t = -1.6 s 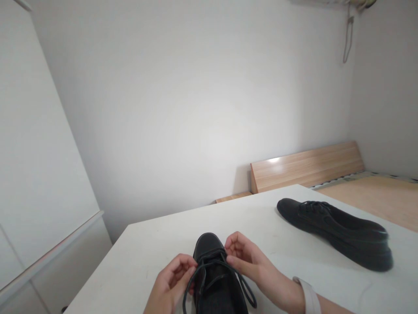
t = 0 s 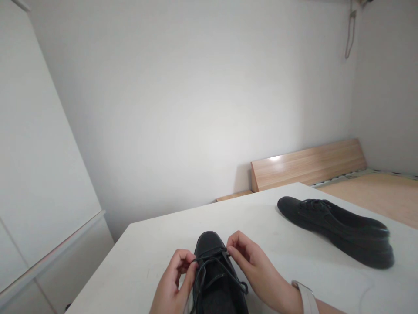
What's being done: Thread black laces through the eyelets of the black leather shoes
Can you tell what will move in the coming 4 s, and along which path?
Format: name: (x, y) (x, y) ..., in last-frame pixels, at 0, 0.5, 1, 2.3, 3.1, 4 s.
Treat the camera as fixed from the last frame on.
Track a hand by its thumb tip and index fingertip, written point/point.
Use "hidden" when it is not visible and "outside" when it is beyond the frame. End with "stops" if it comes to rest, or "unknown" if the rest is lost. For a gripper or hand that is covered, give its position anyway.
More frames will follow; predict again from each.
left hand: (198, 257)/(195, 264) (195, 255)/(195, 265) (195, 259)/(192, 258) (183, 252)/(188, 272) (199, 262)/(203, 256) (194, 259)/(194, 260)
right hand: (226, 243)/(228, 253) (225, 242)/(230, 252) (223, 249)/(230, 256) (235, 230)/(246, 250) (224, 246)/(223, 247) (234, 233)/(234, 237)

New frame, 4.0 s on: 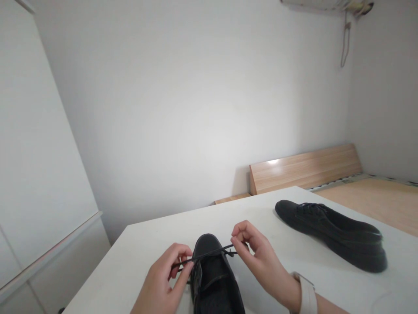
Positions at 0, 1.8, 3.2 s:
black leather shoe: (214, 279) (214, 279) (207, 286)
black shoelace: (211, 254) (169, 282) outside
left hand: (193, 261)/(193, 262) (173, 267)/(172, 282) outside/(210, 269)
right hand: (232, 236)/(233, 239) (158, 291)/(161, 261) outside

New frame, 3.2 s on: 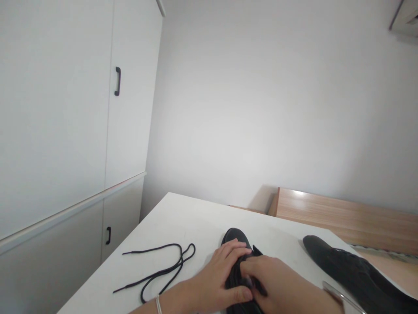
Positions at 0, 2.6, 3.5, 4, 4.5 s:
black leather shoe: (239, 266) (174, 212) (172, 218) stops
black leather shoe: (356, 275) (356, 275) (354, 279) (305, 271) (239, 261)
right hand: (257, 288)/(247, 291) (159, 221)/(156, 217) (373, 289)/(379, 290) unknown

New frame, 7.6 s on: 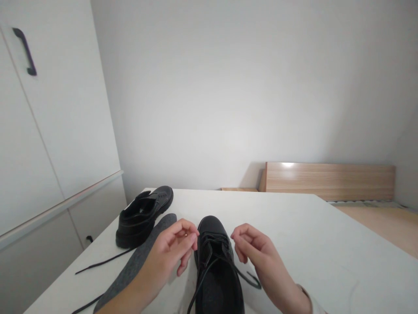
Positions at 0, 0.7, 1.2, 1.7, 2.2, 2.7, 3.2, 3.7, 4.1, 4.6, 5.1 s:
black shoelace: (216, 253) (216, 247) (210, 242) (220, 242) (221, 244) (216, 241) (216, 239) (215, 237) (214, 238) (215, 234) (218, 235)
left hand: (199, 233)/(197, 238) (204, 240)/(203, 247) (186, 221)/(186, 231) (191, 231)/(194, 258) (205, 241)/(205, 245) (203, 238)/(203, 245) (203, 237)/(198, 231) (193, 226)/(190, 242) (204, 239)/(196, 254) (190, 220)/(190, 239) (195, 226)/(191, 252)
right hand: (235, 233)/(233, 242) (229, 238)/(230, 248) (227, 242)/(230, 247) (248, 224)/(243, 231) (254, 222)/(242, 226) (226, 239)/(229, 246) (233, 236)/(232, 239) (232, 235)/(235, 244) (230, 242)/(231, 245) (242, 225)/(239, 238) (252, 224)/(247, 224)

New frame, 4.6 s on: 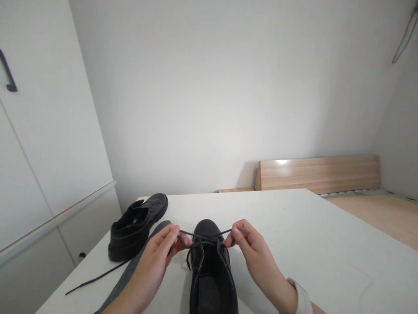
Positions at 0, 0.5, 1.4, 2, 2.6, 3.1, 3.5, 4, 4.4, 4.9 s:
black shoelace: (206, 237) (208, 237) (218, 237) (209, 240) (206, 239) (207, 237) (205, 225) (193, 212) hidden (121, 287)
left hand: (181, 226)/(183, 244) (186, 231)/(184, 258) (197, 242)/(200, 240) (190, 237)/(193, 237) (192, 253)/(194, 237) (184, 234)/(183, 237) (182, 229)/(174, 242) (126, 203)/(122, 222) unknown
right hand: (232, 226)/(231, 238) (241, 223)/(237, 224) (252, 218)/(250, 220) (248, 236)/(242, 217) (226, 230)/(224, 237) (232, 239)/(227, 234) (236, 222)/(235, 224) (289, 202)/(283, 199) (184, 193)/(177, 204) (202, 255)/(193, 262)

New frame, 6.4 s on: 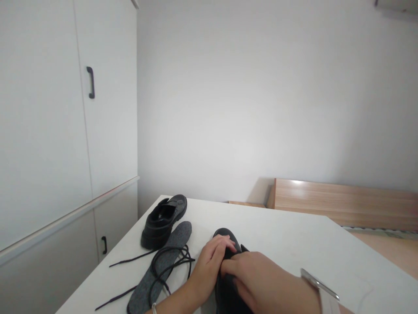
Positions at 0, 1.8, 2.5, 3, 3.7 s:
black leather shoe: (230, 269) (229, 261) (214, 240) (204, 227) (204, 227)
left hand: (226, 240)/(237, 254) (220, 241)/(222, 227) (224, 251)/(228, 229) unknown
right hand: (244, 281)/(224, 285) (240, 291)/(234, 293) unknown

